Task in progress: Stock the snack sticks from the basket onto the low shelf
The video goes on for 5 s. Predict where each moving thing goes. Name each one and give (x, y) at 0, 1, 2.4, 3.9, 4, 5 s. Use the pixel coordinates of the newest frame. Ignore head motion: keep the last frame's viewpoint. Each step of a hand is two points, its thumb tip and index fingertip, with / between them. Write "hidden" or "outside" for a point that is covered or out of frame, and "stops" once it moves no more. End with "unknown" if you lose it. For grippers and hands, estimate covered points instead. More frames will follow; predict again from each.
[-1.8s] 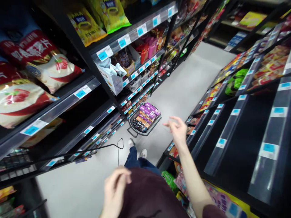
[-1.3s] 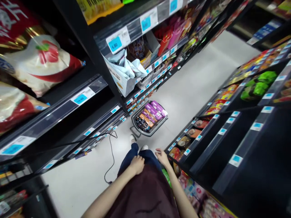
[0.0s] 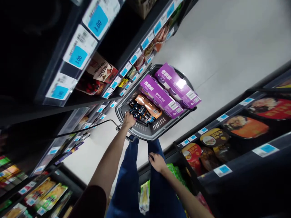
left hand: (134, 118)/(132, 116) (131, 135)/(133, 129) unknown
right hand: (150, 157)/(148, 156) (154, 162)/(152, 152) unknown

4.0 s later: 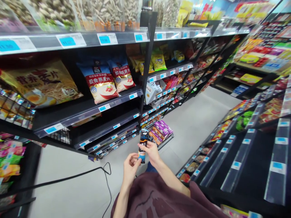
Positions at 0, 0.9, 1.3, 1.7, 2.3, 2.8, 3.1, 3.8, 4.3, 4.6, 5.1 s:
black and blue snack stick packet: (143, 146) (144, 148) (144, 148) (145, 147) (145, 150) (141, 148) (144, 147) (142, 151) (146, 152) (142, 155) (134, 159)
left hand: (142, 158)/(139, 155) (142, 161)/(140, 158) (141, 159)/(139, 158) (141, 159)/(140, 158) (141, 161)/(139, 161) (138, 161)/(135, 161) (143, 164)/(137, 158) (140, 163)/(137, 158) (145, 164)/(144, 162) (129, 159)/(130, 160) (119, 166)/(121, 166)
right hand: (139, 146)/(139, 143) (144, 143)/(141, 145) (147, 141)/(142, 143) (146, 143)/(143, 143) (150, 141)/(143, 144) (142, 151)/(138, 154) (144, 149)/(140, 151) (146, 151)/(145, 147) (149, 148)/(146, 150) (143, 157)/(144, 157) (139, 154)/(139, 156)

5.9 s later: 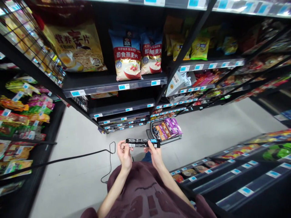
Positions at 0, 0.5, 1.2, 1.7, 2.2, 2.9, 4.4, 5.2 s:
left hand: (127, 144)/(124, 142) (133, 146)/(127, 140) (139, 150)/(137, 147) (140, 149)/(137, 142) (145, 150)/(144, 155) (139, 146)/(139, 152) (140, 148)/(140, 151) (141, 148)/(142, 146)
right hand: (148, 142)/(147, 145) (147, 144)/(148, 154) (150, 144)/(147, 139) (147, 143)/(148, 145) (146, 141)/(146, 143) (142, 143)/(143, 146) (146, 143)/(145, 146) (148, 141)/(151, 139)

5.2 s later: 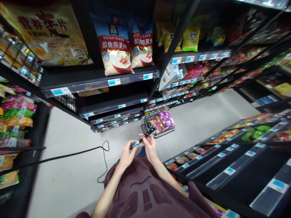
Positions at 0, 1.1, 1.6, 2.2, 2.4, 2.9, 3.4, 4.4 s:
black and blue snack stick packet: (142, 138) (143, 141) (143, 140) (139, 130) (135, 126) (125, 129) (115, 135) (114, 130)
left hand: (137, 146)/(137, 143) (139, 150)/(137, 144) (138, 150)/(138, 143) (140, 139)/(137, 138) (140, 131)/(138, 133) (130, 133)/(131, 133) (119, 141)/(119, 140) (115, 135)/(114, 135)
right hand: (144, 138)/(146, 135) (144, 137)/(146, 137) (142, 139)/(144, 137) (137, 132)/(139, 133) (136, 129)/(136, 130) (127, 129)/(126, 130) (118, 135)/(116, 135) (116, 132)/(115, 130)

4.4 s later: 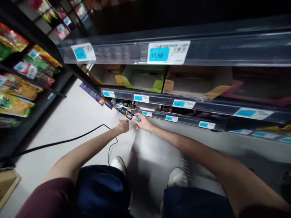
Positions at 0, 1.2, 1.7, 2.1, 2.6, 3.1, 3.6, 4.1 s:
black and blue snack stick packet: (129, 114) (128, 116) (118, 102) hidden hidden hidden hidden hidden
left hand: (130, 128)/(129, 124) (126, 124)/(131, 120) (118, 105)/(117, 100) (121, 103)/(124, 98) (121, 104)/(126, 100) (125, 106)/(126, 102) (125, 104)/(125, 105) (125, 109)/(126, 103)
right hand: (131, 121)/(133, 116) (127, 128)/(130, 127) (133, 139)/(131, 138) stops

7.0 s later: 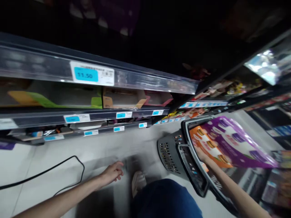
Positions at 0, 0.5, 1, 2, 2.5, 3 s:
black and blue snack stick packet: hidden hidden (144, 138) (104, 147) (103, 143) (104, 144)
left hand: (122, 173)/(124, 167) (121, 177)/(125, 171) (112, 169)/(116, 163) (109, 154)/(106, 153) (104, 144)/(100, 146) (105, 144)/(103, 146)

